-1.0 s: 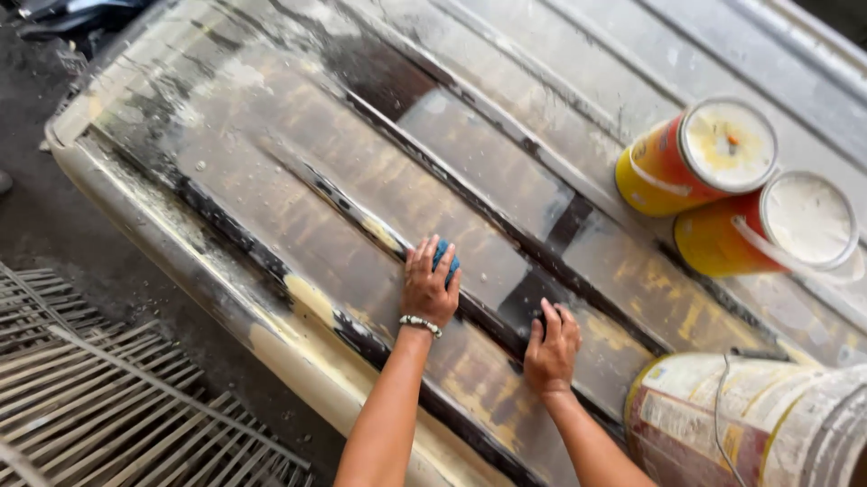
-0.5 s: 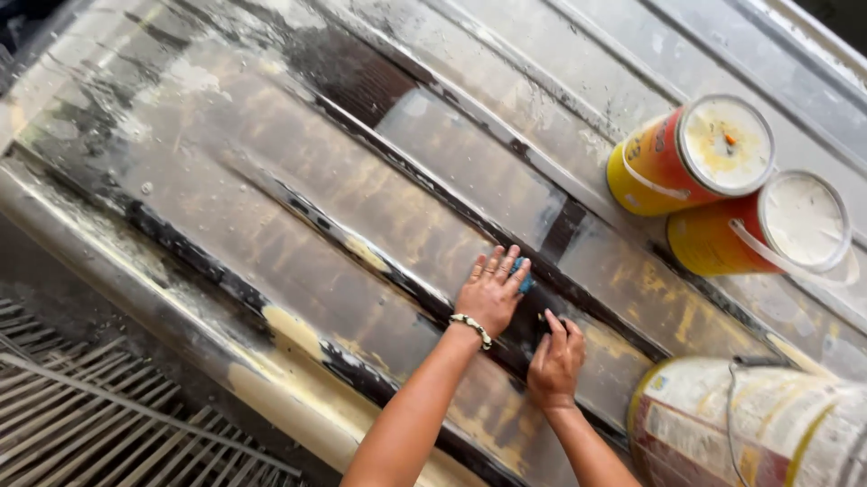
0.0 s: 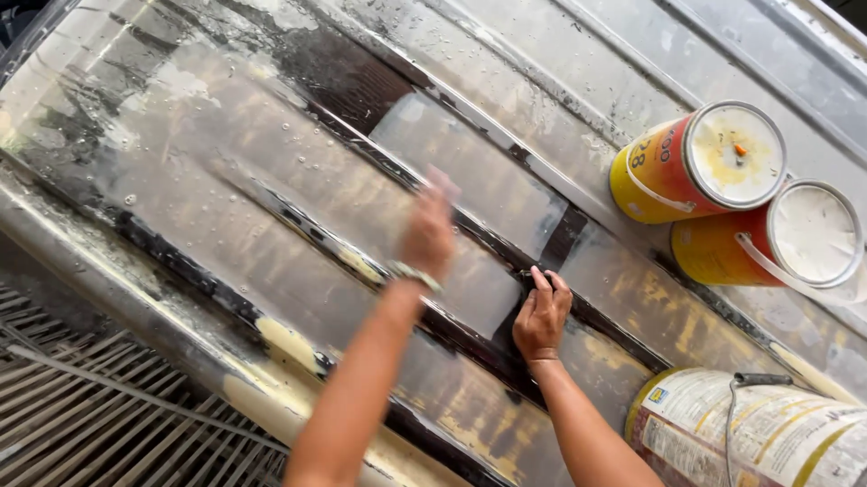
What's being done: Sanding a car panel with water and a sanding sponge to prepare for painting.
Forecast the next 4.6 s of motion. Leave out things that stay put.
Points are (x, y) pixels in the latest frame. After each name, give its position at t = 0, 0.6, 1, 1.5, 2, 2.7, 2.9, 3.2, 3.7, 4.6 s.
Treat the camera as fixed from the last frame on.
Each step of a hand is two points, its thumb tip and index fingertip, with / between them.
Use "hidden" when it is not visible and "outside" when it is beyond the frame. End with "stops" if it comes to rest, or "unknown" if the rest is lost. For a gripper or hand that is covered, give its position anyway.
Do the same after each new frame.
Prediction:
blue cloth rag: (487, 258) (438, 235) (409, 277) (412, 272) (410, 274) (410, 271) (407, 275) (412, 279) (402, 270) (386, 273)
black sanding sponge: (532, 280) (534, 281) (530, 276) (508, 234) (454, 200) (476, 219) (488, 236) (466, 212) (425, 259) (417, 267)
left hand: (436, 214)/(445, 183) (424, 249)/(426, 220) (417, 288)/(395, 264) (420, 286)/(398, 260) (419, 285)/(397, 259) (420, 285)/(398, 259) (419, 287)/(397, 259) (425, 290)/(405, 261) (413, 291)/(396, 261) (400, 297)/(373, 268)
right hand: (535, 294)/(536, 270) (524, 292)/(545, 270) (517, 286)/(522, 268) (501, 251)/(493, 241) (471, 224)/(457, 212) (486, 240)/(473, 230) (488, 250)/(477, 238) (469, 232)/(460, 222) (429, 281)/(421, 271) (428, 289)/(419, 269)

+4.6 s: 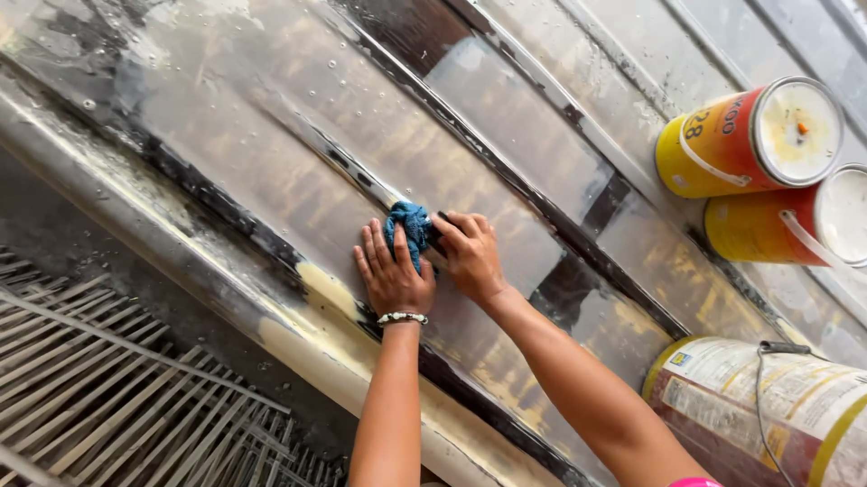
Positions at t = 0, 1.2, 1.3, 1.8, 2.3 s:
black sanding sponge: (440, 223) (451, 226) (435, 210) (456, 223) (501, 257)
left hand: (420, 254)/(395, 222) (435, 248)/(406, 240) stops
right hand: (451, 246)/(444, 224) (454, 238)/(454, 224) (440, 227)/(437, 217) (459, 238)/(453, 228) (491, 260)/(485, 254)

